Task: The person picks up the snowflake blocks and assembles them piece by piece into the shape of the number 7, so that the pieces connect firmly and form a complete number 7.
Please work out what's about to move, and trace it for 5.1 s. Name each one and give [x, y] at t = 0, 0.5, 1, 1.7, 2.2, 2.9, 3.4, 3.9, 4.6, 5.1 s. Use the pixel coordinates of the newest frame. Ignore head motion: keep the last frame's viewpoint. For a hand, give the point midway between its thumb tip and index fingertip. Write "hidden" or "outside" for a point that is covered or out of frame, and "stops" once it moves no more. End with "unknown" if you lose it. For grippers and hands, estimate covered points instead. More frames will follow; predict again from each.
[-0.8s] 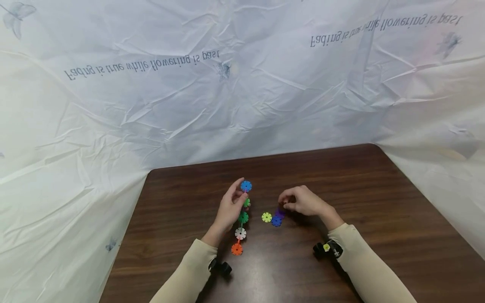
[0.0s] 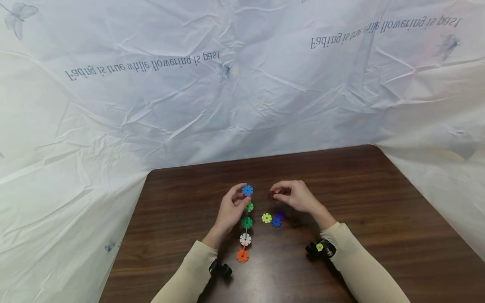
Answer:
gray-brown snowflake block: [274, 194] [270, 190] [263, 186] [258, 185] [258, 186] [259, 188] [260, 189] stops
left hand: [250, 192] [251, 193] [253, 195] [256, 197] [256, 198] [257, 200] stops
right hand: [274, 196] [271, 191] [266, 184] [263, 181] [261, 183] [262, 186] [262, 186] [262, 187] [265, 188] [276, 187]

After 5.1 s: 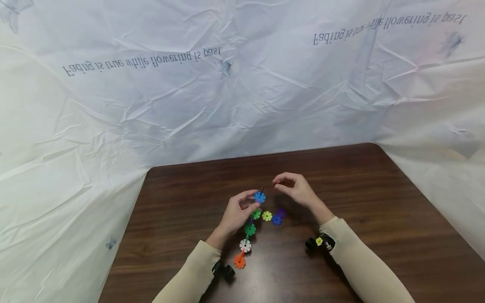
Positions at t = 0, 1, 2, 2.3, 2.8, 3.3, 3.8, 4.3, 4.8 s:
gray-brown snowflake block: [262, 190] [251, 190] stops
dark brown snowflake block: hidden [296, 214] [296, 214] [295, 215] [290, 210] [277, 200] [267, 192] [262, 189] [259, 189]
left hand: [260, 199] [249, 193] [250, 193] [247, 189] [249, 190] stops
right hand: [277, 185] [286, 207] [296, 222] [297, 222] [292, 212] [280, 200] [271, 192] [266, 189] [263, 190]

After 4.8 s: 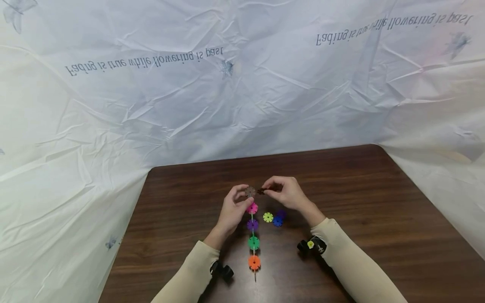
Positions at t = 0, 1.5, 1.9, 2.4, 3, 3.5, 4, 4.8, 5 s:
right hand: [265, 192] [262, 195] [263, 195] [264, 194] [265, 195] [267, 195] [265, 199] [265, 219] [265, 221]

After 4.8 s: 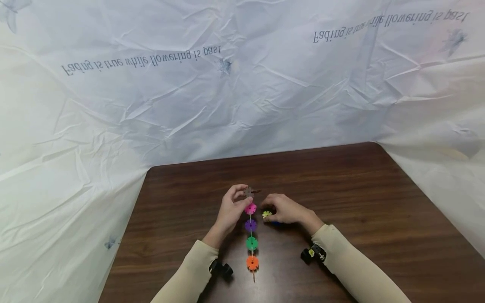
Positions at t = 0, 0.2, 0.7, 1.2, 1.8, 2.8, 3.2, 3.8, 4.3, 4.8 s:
yellow snowflake block: [267, 215] [267, 215] [266, 215] [265, 213] [265, 202] [265, 192] stops
right hand: [263, 216] [264, 218] [265, 218] [264, 216] [266, 202] [268, 188] stops

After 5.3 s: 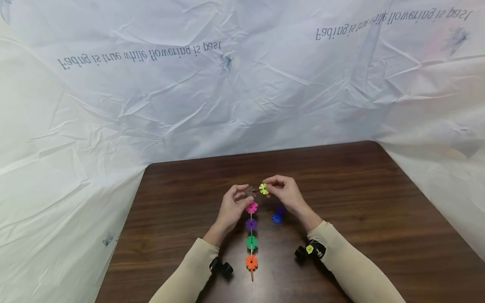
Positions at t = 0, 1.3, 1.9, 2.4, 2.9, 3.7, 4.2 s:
purple snowflake block: [280, 211] [280, 211] [280, 212] [281, 210] [280, 206] [277, 194] [275, 190]
right hand: [266, 185] [278, 209] [280, 214] [281, 213] [280, 204] [279, 191] [278, 188]

